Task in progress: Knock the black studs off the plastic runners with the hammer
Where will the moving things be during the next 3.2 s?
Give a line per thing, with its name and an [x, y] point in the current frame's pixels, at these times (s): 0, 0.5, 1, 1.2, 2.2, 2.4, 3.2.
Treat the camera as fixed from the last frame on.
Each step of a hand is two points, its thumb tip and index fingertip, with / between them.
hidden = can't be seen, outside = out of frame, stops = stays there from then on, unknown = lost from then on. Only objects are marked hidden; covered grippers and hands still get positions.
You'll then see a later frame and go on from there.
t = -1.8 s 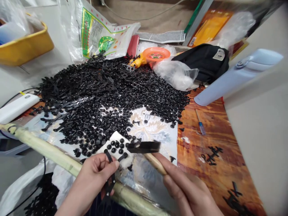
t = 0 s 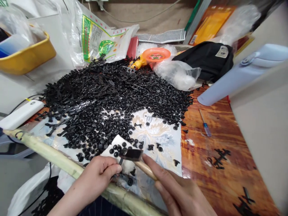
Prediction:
wooden-handled hammer: [142, 166] [138, 165] [132, 160] [148, 149] [143, 166] [142, 168] [141, 168]
black plastic runner with studs: [119, 172] [118, 174] [127, 199] [121, 179] [111, 171] [113, 172] [115, 170]
right hand: [161, 184]/[146, 158] [158, 180]/[142, 156] [128, 182]/[135, 184] [137, 169]/[139, 176] unknown

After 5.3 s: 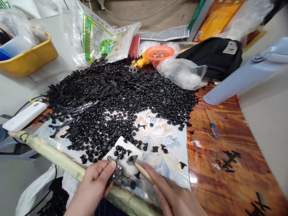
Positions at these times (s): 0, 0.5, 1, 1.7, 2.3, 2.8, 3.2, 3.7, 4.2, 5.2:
wooden-handled hammer: [142, 170] [134, 167] [140, 161] [146, 161] [147, 158] [147, 158] [146, 157] [147, 157] [147, 157] [142, 161]
black plastic runner with studs: [117, 173] [117, 174] [116, 174] [103, 177] [102, 165] stops
left hand: [121, 160]/[113, 178] [119, 160]/[110, 179] [117, 161]/[109, 176] [110, 163]/[107, 174] [112, 156]/[108, 166] [114, 155]/[108, 166] [112, 156]/[109, 165] [112, 157]/[100, 166] [111, 156]/[105, 165] [113, 158]/[104, 165]
right hand: [160, 189]/[143, 164] [152, 181]/[137, 159] [152, 177]/[136, 155] [161, 174]/[147, 155] [161, 171]/[146, 153] [161, 172]/[147, 153] [161, 173]/[149, 153] [161, 170]/[147, 153] [161, 171]/[148, 154] [159, 178]/[142, 155]

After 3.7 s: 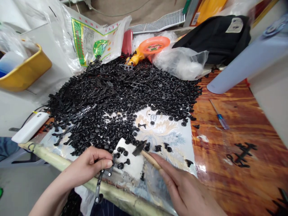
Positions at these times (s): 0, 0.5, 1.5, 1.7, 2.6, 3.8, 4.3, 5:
wooden-handled hammer: [149, 158] [149, 158] [142, 165] [125, 165] [132, 164] [136, 153] stops
left hand: [113, 161]/[102, 171] [112, 160]/[108, 170] [114, 162]/[106, 170] [114, 163]/[105, 171] [111, 165]/[109, 171] [113, 162]/[106, 168] [115, 161]/[110, 167] [114, 162]/[107, 169]
right hand: [164, 171]/[149, 154] [165, 173]/[150, 155] [162, 181]/[143, 158] [152, 177]/[133, 155] [147, 175]/[126, 154] [152, 165]/[137, 147] [152, 162]/[137, 145] [155, 164]/[138, 146]

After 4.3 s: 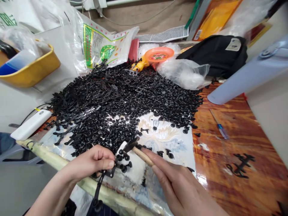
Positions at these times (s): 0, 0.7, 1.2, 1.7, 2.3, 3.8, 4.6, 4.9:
wooden-handled hammer: [141, 155] [141, 156] [141, 157] [140, 158] [135, 164] [165, 130] [184, 143] [184, 143]
black plastic runner with studs: [106, 172] [106, 173] [106, 172] [107, 172] [106, 174] [92, 181] [87, 187] [89, 188]
left hand: [119, 164]/[112, 170] [118, 165]/[109, 171] [118, 163]/[110, 169] [118, 164]/[109, 172] [118, 167]/[110, 173] [95, 173]/[98, 175] [89, 178]/[90, 185] [91, 182]/[88, 189]
right hand: [157, 167]/[141, 149] [159, 169]/[142, 150] [160, 170]/[143, 152] [160, 170]/[141, 152] [156, 179]/[136, 155] [173, 139]/[166, 126] [126, 162]/[119, 165] [124, 146]/[124, 154]

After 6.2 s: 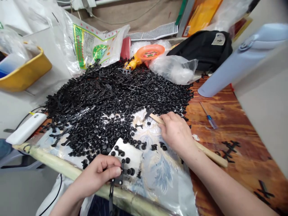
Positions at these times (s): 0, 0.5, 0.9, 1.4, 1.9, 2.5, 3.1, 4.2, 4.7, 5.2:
wooden-handled hammer: [173, 129] [175, 132] [176, 131] [174, 131] [154, 125] [135, 169] [150, 163] [156, 150] stops
left hand: [123, 168]/[115, 177] [128, 166]/[117, 175] [128, 166]/[115, 174] [127, 166]/[115, 174] [127, 168]/[117, 177] [125, 171]/[119, 179] [124, 171]/[120, 179] [128, 166]/[116, 174] stops
right hand: [162, 123]/[161, 122] [164, 122]/[161, 122] [164, 122]/[161, 122] [165, 122]/[161, 122] [159, 131]/[152, 133] [155, 173]/[135, 156] [162, 170]/[144, 153] [167, 159]/[152, 147] stops

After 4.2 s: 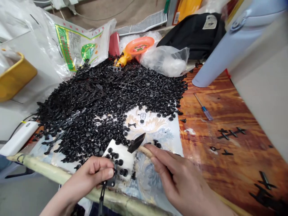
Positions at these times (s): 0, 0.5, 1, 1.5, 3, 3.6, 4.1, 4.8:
wooden-handled hammer: [146, 151] [146, 151] [146, 152] [138, 163] [134, 167] [134, 164] [134, 155] [165, 139]
black plastic runner with studs: [108, 181] [109, 183] [109, 182] [109, 182] [107, 183] [108, 183] [107, 182] outside
left hand: [118, 170]/[107, 179] [117, 170]/[105, 179] [119, 171]/[108, 180] [121, 171]/[107, 179] [120, 173]/[111, 179] [119, 174]/[108, 179] [118, 174]/[108, 180] [66, 214]/[91, 199]
right hand: [157, 159]/[143, 148] [158, 159]/[144, 149] [157, 159]/[142, 148] [153, 170]/[136, 154] [151, 173]/[127, 155] [148, 174]/[127, 158] [150, 160]/[133, 147] [141, 130]/[136, 123]

